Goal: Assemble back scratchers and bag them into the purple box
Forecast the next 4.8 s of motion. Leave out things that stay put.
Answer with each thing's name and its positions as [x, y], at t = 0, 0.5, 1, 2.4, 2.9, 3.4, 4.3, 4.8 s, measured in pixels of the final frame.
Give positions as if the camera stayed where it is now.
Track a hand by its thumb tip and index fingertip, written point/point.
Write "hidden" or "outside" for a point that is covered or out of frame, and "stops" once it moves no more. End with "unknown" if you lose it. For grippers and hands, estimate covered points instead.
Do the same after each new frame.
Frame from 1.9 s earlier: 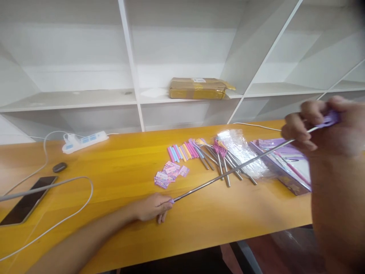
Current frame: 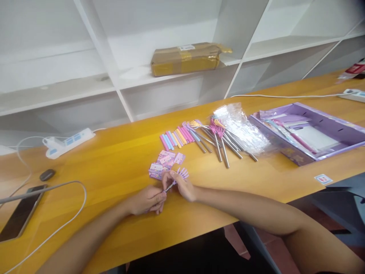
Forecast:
purple telescopic back scratcher: [172, 185] [155, 175] [156, 172] [158, 175] [158, 175] [156, 178] [148, 162] [147, 159]
clear plastic bag: hidden hidden hidden hidden [248, 96] [210, 116] [131, 158] [124, 159]
left hand: [167, 193]/[156, 209] [152, 178]/[149, 192] [155, 174]/[154, 188] [158, 176]/[156, 191] [158, 176]/[156, 190] [158, 177]/[158, 190] [149, 171]/[154, 164] [146, 170]/[152, 170]
right hand: [171, 170]/[166, 190] [157, 184]/[162, 180] [241, 104]/[239, 109] unknown

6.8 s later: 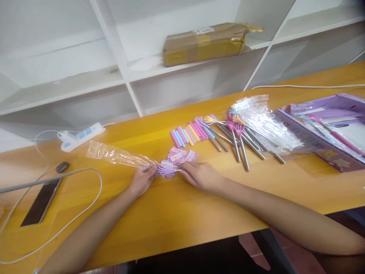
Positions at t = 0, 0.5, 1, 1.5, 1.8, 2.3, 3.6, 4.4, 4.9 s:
purple telescopic back scratcher: [180, 170] [181, 168] [173, 175] [164, 165] [161, 171] [171, 169] [170, 162] [164, 158] [165, 158]
clear plastic bag: [121, 157] [121, 159] [132, 162] [131, 149] [138, 146] [167, 148] [167, 151] [161, 160] [163, 165]
left hand: [156, 166]/[158, 168] [161, 169]/[163, 170] [168, 177]/[167, 174] [150, 159]/[152, 159] [153, 160]/[155, 162] [175, 192]/[179, 188] [173, 194]/[172, 193] [166, 180]/[167, 182] [163, 169]/[173, 176]
right hand: [181, 172]/[181, 169] [181, 170]/[181, 166] [176, 176]/[172, 162] [183, 178]/[176, 167] [180, 195]/[174, 191] [174, 199]/[171, 177] [173, 195]/[165, 192] [178, 191]/[170, 188] [182, 195]/[176, 194]

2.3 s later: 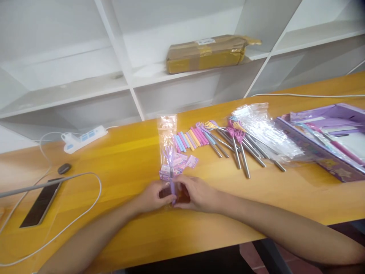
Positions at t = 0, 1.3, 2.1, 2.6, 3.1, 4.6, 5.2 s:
purple telescopic back scratcher: [172, 174] [171, 167] [165, 162] [167, 163] [165, 165] [171, 170] [172, 176]
clear plastic bag: [168, 152] [169, 155] [162, 164] [164, 169] [162, 161] [166, 161] [168, 167]
left hand: [176, 197]/[179, 193] [173, 199]/[172, 198] [166, 184]/[168, 187] [164, 173]/[174, 181] [173, 188]/[174, 185] [178, 196]/[182, 188] [176, 201]/[182, 197]
right hand: [174, 204]/[172, 182] [174, 200]/[166, 196] [179, 196]/[171, 193] [183, 200]/[177, 199] [177, 192]/[177, 191] [175, 198]/[174, 198] [178, 203]/[181, 210]

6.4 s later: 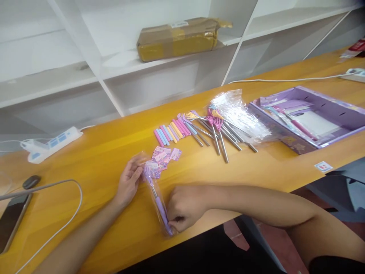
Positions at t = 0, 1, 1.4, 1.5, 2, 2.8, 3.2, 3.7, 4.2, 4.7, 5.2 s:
purple telescopic back scratcher: [157, 199] [160, 227] [160, 228] [160, 227] [160, 228] [162, 228] [164, 228] [168, 226] [168, 224] stops
clear plastic bag: [155, 196] [157, 219] [157, 220] [158, 220] [158, 220] [160, 220] [162, 221] [167, 218] [166, 216] stops
small pink and purple label card: [176, 154] [175, 156] [177, 155] [177, 156] [179, 160] [160, 172] [156, 173] [162, 171] [163, 165] [162, 161] [160, 162]
left hand: [141, 167]/[140, 160] [140, 168]/[144, 179] [139, 169]/[139, 180] [139, 169]/[140, 180] [140, 169]/[141, 180] [144, 172]/[152, 182] [146, 177]/[160, 174] [156, 191]/[168, 178] [147, 185]/[153, 172] [142, 176]/[155, 166] [137, 173]/[155, 166]
right hand: [171, 229]/[179, 224] [172, 161]/[177, 153] [177, 161]/[174, 151] [177, 162]/[175, 151] [176, 168]/[179, 156] [164, 173]/[171, 169] [160, 173]/[164, 168] [162, 174]/[156, 169] [163, 167]/[161, 167] [169, 159]/[171, 168] [166, 161]/[167, 161]

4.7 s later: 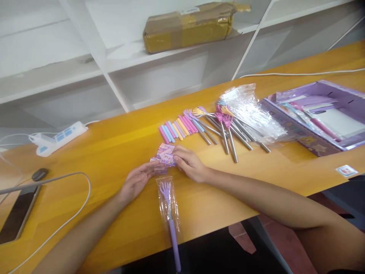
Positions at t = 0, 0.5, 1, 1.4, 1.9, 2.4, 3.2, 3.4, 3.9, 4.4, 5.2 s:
purple telescopic back scratcher: [171, 221] [171, 221] [170, 221] [171, 221] [171, 220] [171, 221] [171, 222] [172, 221] [171, 226] [168, 229] [166, 231]
clear plastic bag: [170, 214] [169, 213] [169, 214] [170, 214] [170, 214] [170, 214] [170, 214] [170, 213] [169, 218] [167, 220] [164, 222]
small pink and purple label card: [167, 158] [165, 160] [163, 160] [163, 165] [163, 167] [162, 171] [165, 173] [166, 171] [163, 176] [161, 177] [160, 178]
left hand: [146, 173]/[160, 163] [141, 170]/[160, 164] [137, 168]/[158, 164] [137, 167]/[158, 162] [142, 170]/[160, 162] [141, 170]/[160, 162] [147, 175]/[161, 161] [157, 180]/[164, 165] [161, 183]/[166, 176] [160, 179]/[164, 179] [161, 179]/[162, 179]
right hand: [174, 156]/[176, 165] [171, 159]/[172, 158] [170, 161]/[171, 160] [168, 165]/[170, 163] [171, 166]/[162, 162] [172, 169]/[163, 166] [169, 164]/[167, 160] [171, 162]/[168, 160] [169, 178]/[167, 176] [170, 183]/[163, 180] [172, 185]/[161, 183]

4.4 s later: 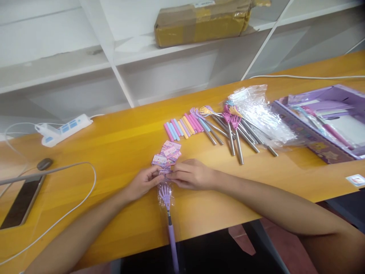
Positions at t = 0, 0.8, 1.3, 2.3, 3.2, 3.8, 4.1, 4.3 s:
purple telescopic back scratcher: [171, 225] [168, 227] [168, 227] [329, 65] hidden hidden hidden hidden
clear plastic bag: [169, 217] [167, 219] [166, 219] [347, 46] hidden hidden hidden hidden
small pink and purple label card: [165, 174] [164, 175] [165, 177] outside hidden hidden hidden hidden
left hand: [164, 176]/[168, 176] [165, 176]/[166, 176] [163, 177]/[164, 177] [155, 173]/[163, 167] [158, 174]/[167, 174] [159, 185]/[165, 186] [158, 187]/[164, 190] [159, 188]/[163, 191]
right hand: [173, 180]/[168, 177] [176, 182]/[165, 180] [181, 190]/[182, 194] [306, 91]/[296, 89] unknown

